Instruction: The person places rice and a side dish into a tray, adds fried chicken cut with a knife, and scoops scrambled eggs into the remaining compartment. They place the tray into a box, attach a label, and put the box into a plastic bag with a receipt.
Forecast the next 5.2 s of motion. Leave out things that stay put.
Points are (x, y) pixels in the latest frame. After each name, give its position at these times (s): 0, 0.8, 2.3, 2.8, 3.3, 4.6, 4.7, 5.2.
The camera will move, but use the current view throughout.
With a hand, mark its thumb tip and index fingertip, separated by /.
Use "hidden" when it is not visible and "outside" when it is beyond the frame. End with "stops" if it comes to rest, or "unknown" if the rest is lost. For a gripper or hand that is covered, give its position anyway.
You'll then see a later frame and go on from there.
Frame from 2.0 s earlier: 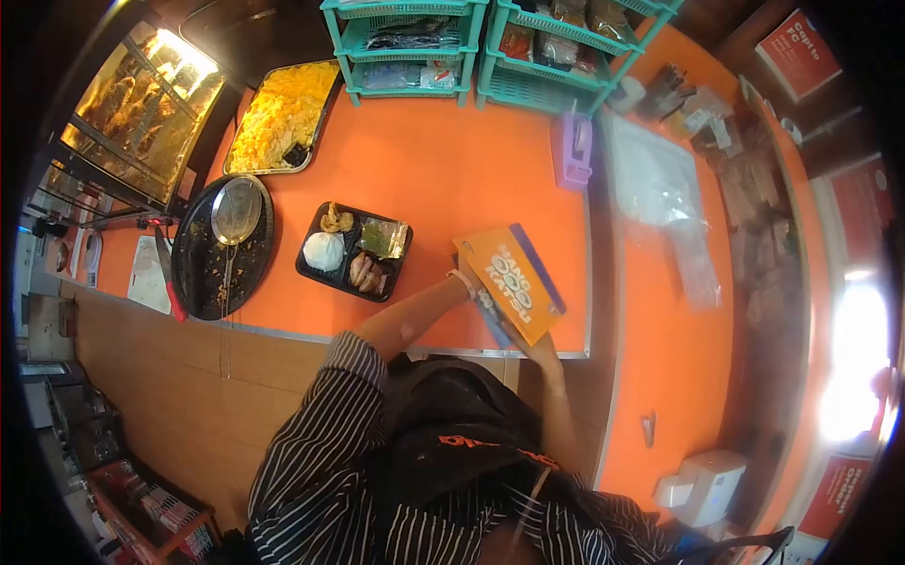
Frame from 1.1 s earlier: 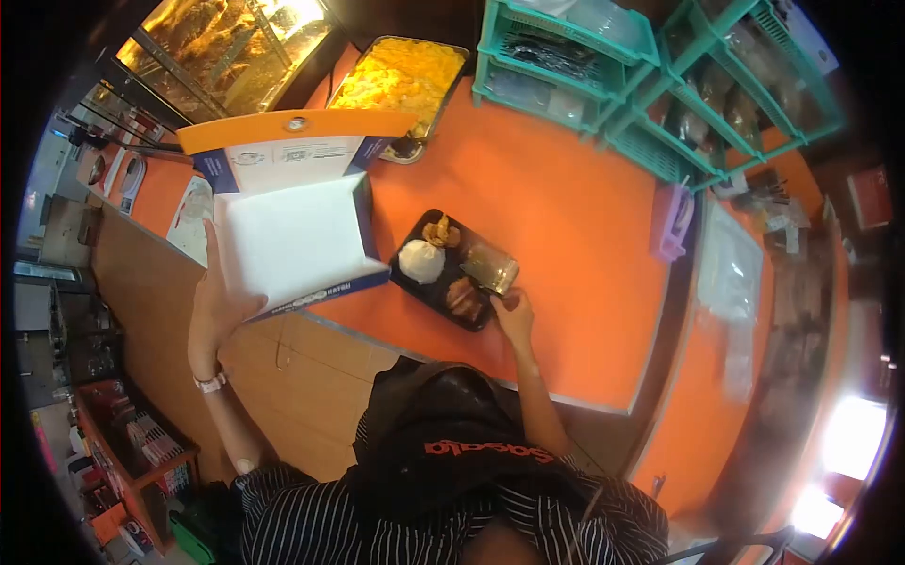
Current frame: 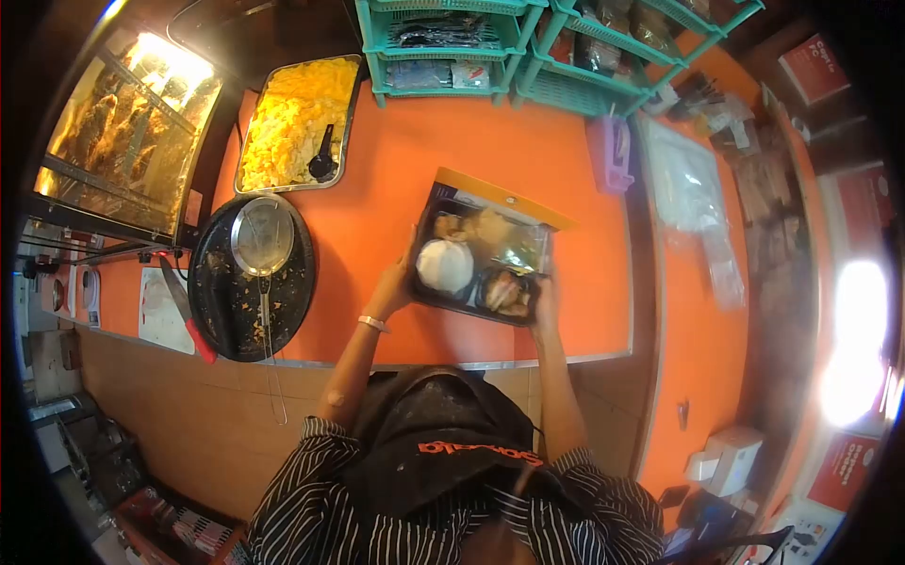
orange Mang Katsu box: (484, 247) (473, 251) (480, 286) (487, 270) (476, 303) (487, 299) (489, 298) (489, 313)
black meal tray with food: (479, 263) (469, 267) (467, 313) (475, 292) hidden hidden hidden hidden
left hand: (428, 288)/(412, 234) (409, 276)/(415, 264) (432, 268)/(431, 248) (428, 235)/(438, 224) (433, 319)/(432, 287) (444, 293)/(444, 259) (455, 285)/(451, 252) (457, 276)/(457, 253)
right hand: (537, 279)/(541, 256) (514, 262)/(527, 250) (540, 281)/(548, 258) (543, 260)/(548, 249) (517, 337)/(537, 304) (486, 332)/(515, 300) (485, 331)/(518, 301) (512, 352)/(518, 357)

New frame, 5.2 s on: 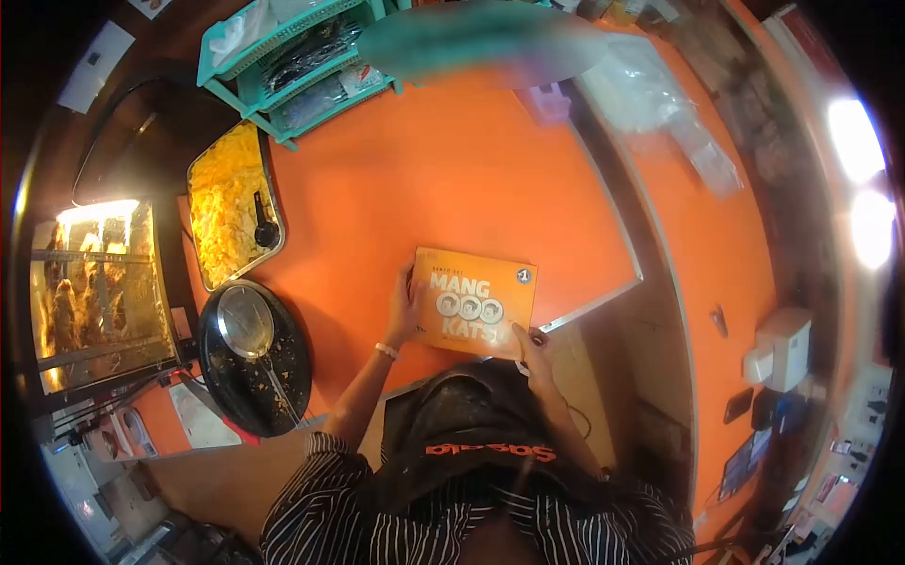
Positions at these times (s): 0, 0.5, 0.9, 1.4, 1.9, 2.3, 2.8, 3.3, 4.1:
orange Mang Katsu box: (474, 302) (531, 301) (548, 250) (538, 218) (520, 223) (522, 226) (531, 229) (538, 235) (548, 244)
white label paper strip: (758, 363) (758, 363) (758, 363) (758, 363) (755, 385) (748, 380) stops
left hand: (425, 281)/(417, 258) (519, 356)/(541, 326) (539, 274)/(561, 245) (533, 245)/(540, 207) (520, 248)/(519, 211) (524, 256)/(522, 218) (539, 261)/(533, 225) unknown
right hand: (513, 330)/(523, 330) (589, 311)/(592, 303) (604, 248)/(591, 250) (726, 354)/(728, 363) (731, 401)/(731, 397) (723, 394)/(730, 399) stops

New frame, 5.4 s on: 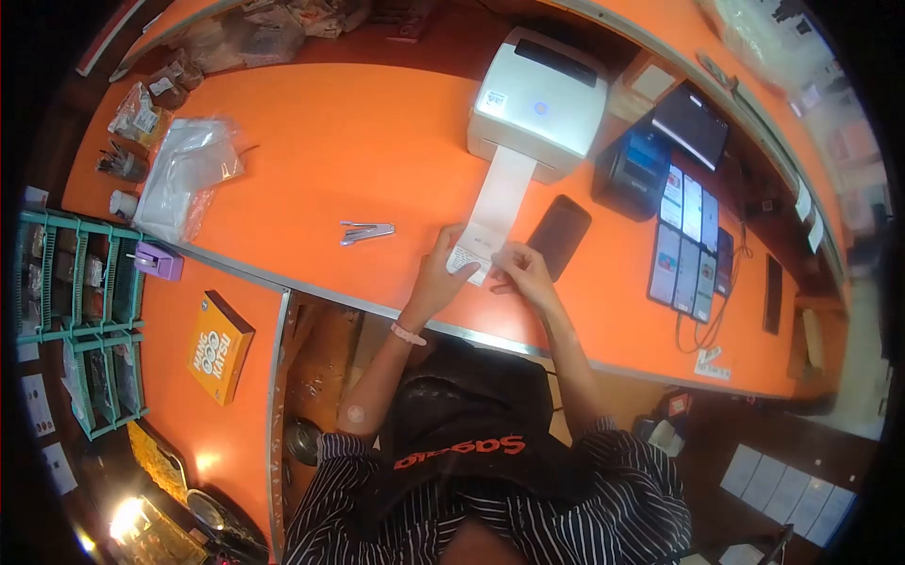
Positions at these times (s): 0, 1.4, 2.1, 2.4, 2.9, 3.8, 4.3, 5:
orange Mang Katsu box: (219, 347) (219, 347) (219, 347) (216, 349) (253, 368) (192, 341) (187, 338) (183, 340)
small white printed label: (468, 264) (431, 291) (251, 354) (219, 324) (272, 332) (205, 355) (189, 350) (187, 352)
left hand: (476, 267)/(465, 232) (433, 317)/(426, 314) (230, 387)/(195, 384) (243, 404)/(208, 379) (263, 414)/(246, 398) (192, 368)/(177, 346) stops
right hand: (496, 254)/(492, 259) (506, 266)/(519, 244) (255, 353)/(258, 351) (225, 342)/(226, 324) (271, 362)/(281, 326) (206, 358)/(208, 345) (188, 355)/(192, 334) (193, 348)/(186, 335)

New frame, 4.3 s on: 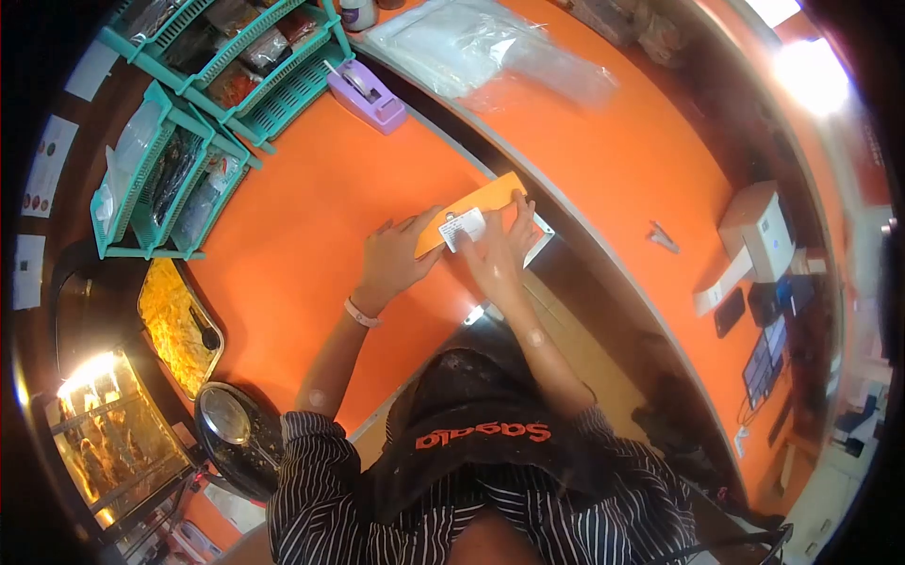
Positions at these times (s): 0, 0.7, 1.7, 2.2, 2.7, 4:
orange Mang Katsu box: (470, 215) (469, 212) (461, 202) (449, 211) (348, 236) (364, 241)
small white printed label: (462, 229) (458, 229) (451, 214) (453, 217) (371, 263) hidden
clear plastic bag: (566, 73) (566, 73) (566, 73) (566, 73) (539, 67) (550, 69)
left hand: (443, 247)/(437, 206) (437, 247)/(433, 208) (434, 243)/(455, 229) (434, 252)/(449, 242) (360, 285)/(368, 272) (532, 77)/(520, 74)
right hand: (460, 235)/(483, 215) (473, 231)/(485, 212) (476, 219)/(475, 213) (484, 218)/(481, 208) (563, 71)/(570, 68) (575, 46)/(577, 55)

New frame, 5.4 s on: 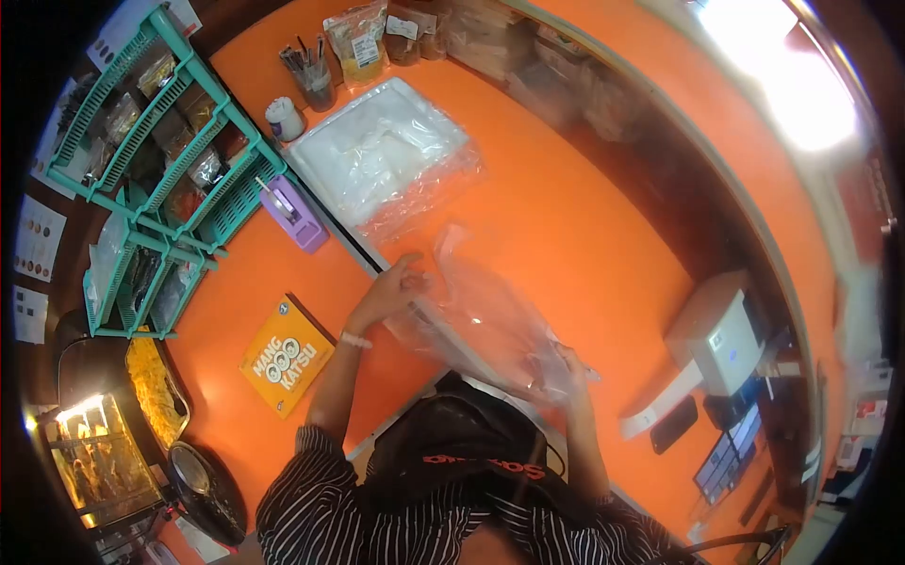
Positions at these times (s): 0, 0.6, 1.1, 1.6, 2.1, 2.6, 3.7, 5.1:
clear plastic bag: (488, 325) (494, 482) outside outside outside outside outside outside
left hand: (425, 285)/(424, 266) (436, 447)/(443, 432) outside/(500, 558) outside outside outside outside (332, 491)/(321, 486)
right hand: (560, 347)/(537, 340) (578, 489)/(580, 487) outside/(499, 562) outside outside outside outside outside

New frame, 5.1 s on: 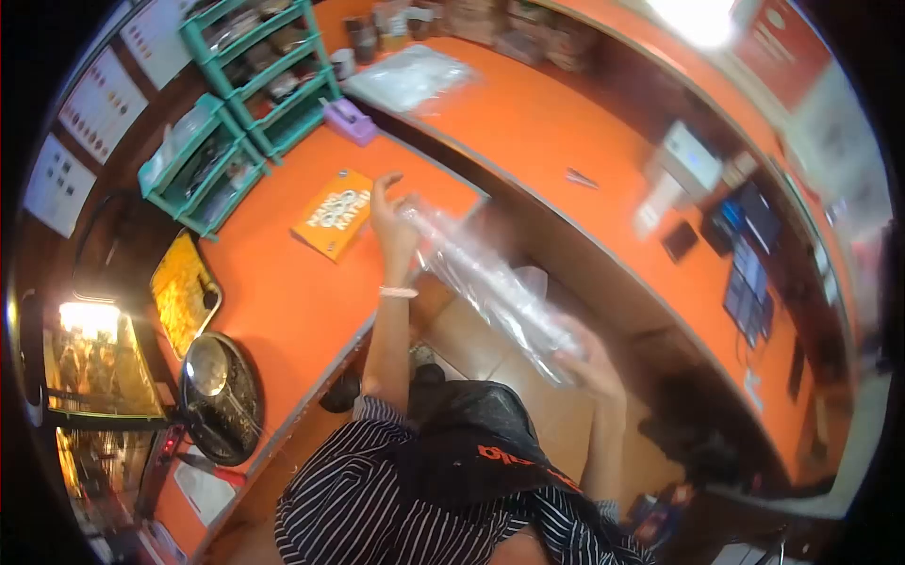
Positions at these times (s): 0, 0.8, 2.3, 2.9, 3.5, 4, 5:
orange Mang Katsu box: (337, 215) (337, 215) (365, 280) (358, 266) (330, 277) (310, 276) (312, 265)
clear plastic bag: (492, 287) (352, 277) (310, 314) (305, 286) (279, 292) (279, 273) (308, 265)
left hand: (410, 192)/(403, 181) (300, 300)/(282, 300) (314, 306)/(307, 296) (306, 300)/(302, 302) (288, 312)/(287, 319) (324, 269)/(310, 260) (353, 301)/(354, 281)
right hand: (556, 354)/(552, 317) (398, 224)/(405, 214) (384, 250)/(384, 244) (381, 243)/(388, 244) (354, 258)/(369, 254) (344, 269)/(347, 254) (354, 222)/(352, 222)

